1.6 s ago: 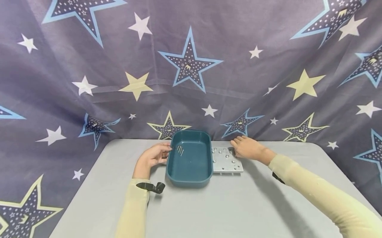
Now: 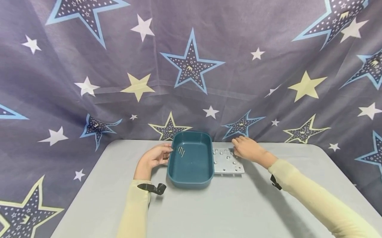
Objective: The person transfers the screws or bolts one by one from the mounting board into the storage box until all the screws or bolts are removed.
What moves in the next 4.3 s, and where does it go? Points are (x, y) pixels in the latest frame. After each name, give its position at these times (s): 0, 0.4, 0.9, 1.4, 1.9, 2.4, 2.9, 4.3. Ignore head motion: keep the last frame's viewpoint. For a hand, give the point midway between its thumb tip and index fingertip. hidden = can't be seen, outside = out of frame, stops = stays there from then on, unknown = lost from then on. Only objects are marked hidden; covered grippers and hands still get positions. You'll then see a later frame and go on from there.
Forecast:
small silver screw: (235, 149) (234, 148) (232, 144) (223, 138) (213, 127) (197, 127) (193, 132) (188, 149)
right hand: (231, 147) (231, 142) (228, 138) (220, 132) (211, 126) (194, 126) (189, 130) (185, 143)

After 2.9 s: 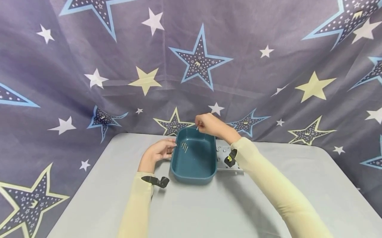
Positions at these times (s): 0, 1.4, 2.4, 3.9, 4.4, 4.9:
small silver screw: (198, 128) (192, 146) (189, 151) stops
right hand: (194, 127) (189, 139) (185, 145) stops

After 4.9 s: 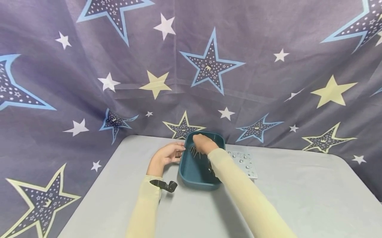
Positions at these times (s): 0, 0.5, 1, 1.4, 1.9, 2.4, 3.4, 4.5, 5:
right hand: (193, 148) (193, 149) (195, 149) (204, 142) (222, 145) (231, 152) (237, 160) stops

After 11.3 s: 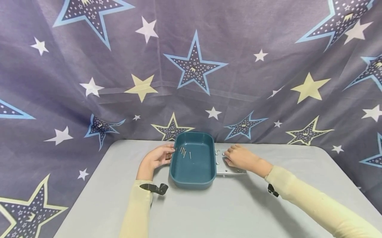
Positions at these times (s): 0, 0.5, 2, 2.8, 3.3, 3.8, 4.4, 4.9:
small silver screw: (229, 158) (228, 158) (229, 158) (229, 157) (229, 157) (228, 155) (227, 151) (225, 143)
right hand: (222, 157) (222, 158) (225, 157) (224, 156) (224, 155) (223, 153) (223, 150) (222, 142)

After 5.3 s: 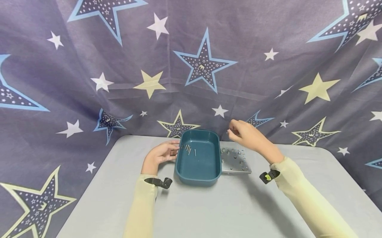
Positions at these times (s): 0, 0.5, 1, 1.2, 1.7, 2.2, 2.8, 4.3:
small silver screw: (227, 132) (214, 130) (203, 131) (200, 134) (199, 135) (197, 142) (197, 149) (196, 151)
right hand: (226, 132) (211, 130) (201, 129) (200, 131) (198, 131) (192, 139) (194, 146) (190, 146)

